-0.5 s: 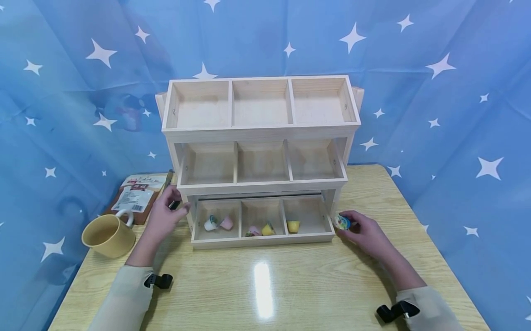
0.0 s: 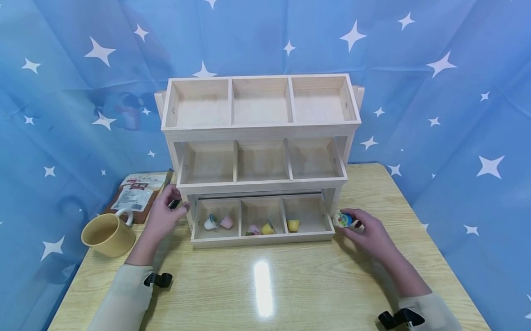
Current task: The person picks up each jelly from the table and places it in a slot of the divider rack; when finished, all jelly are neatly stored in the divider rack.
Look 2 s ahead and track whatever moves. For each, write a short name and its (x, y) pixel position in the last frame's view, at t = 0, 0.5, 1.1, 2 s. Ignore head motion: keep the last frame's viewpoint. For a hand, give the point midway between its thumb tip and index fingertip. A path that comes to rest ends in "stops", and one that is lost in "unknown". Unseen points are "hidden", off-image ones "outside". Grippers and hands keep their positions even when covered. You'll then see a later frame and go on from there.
blue jelly cup with colorful lid: (344, 220) (327, 221) (314, 221) (305, 226)
right hand: (347, 221) (332, 223) (318, 223) (319, 225)

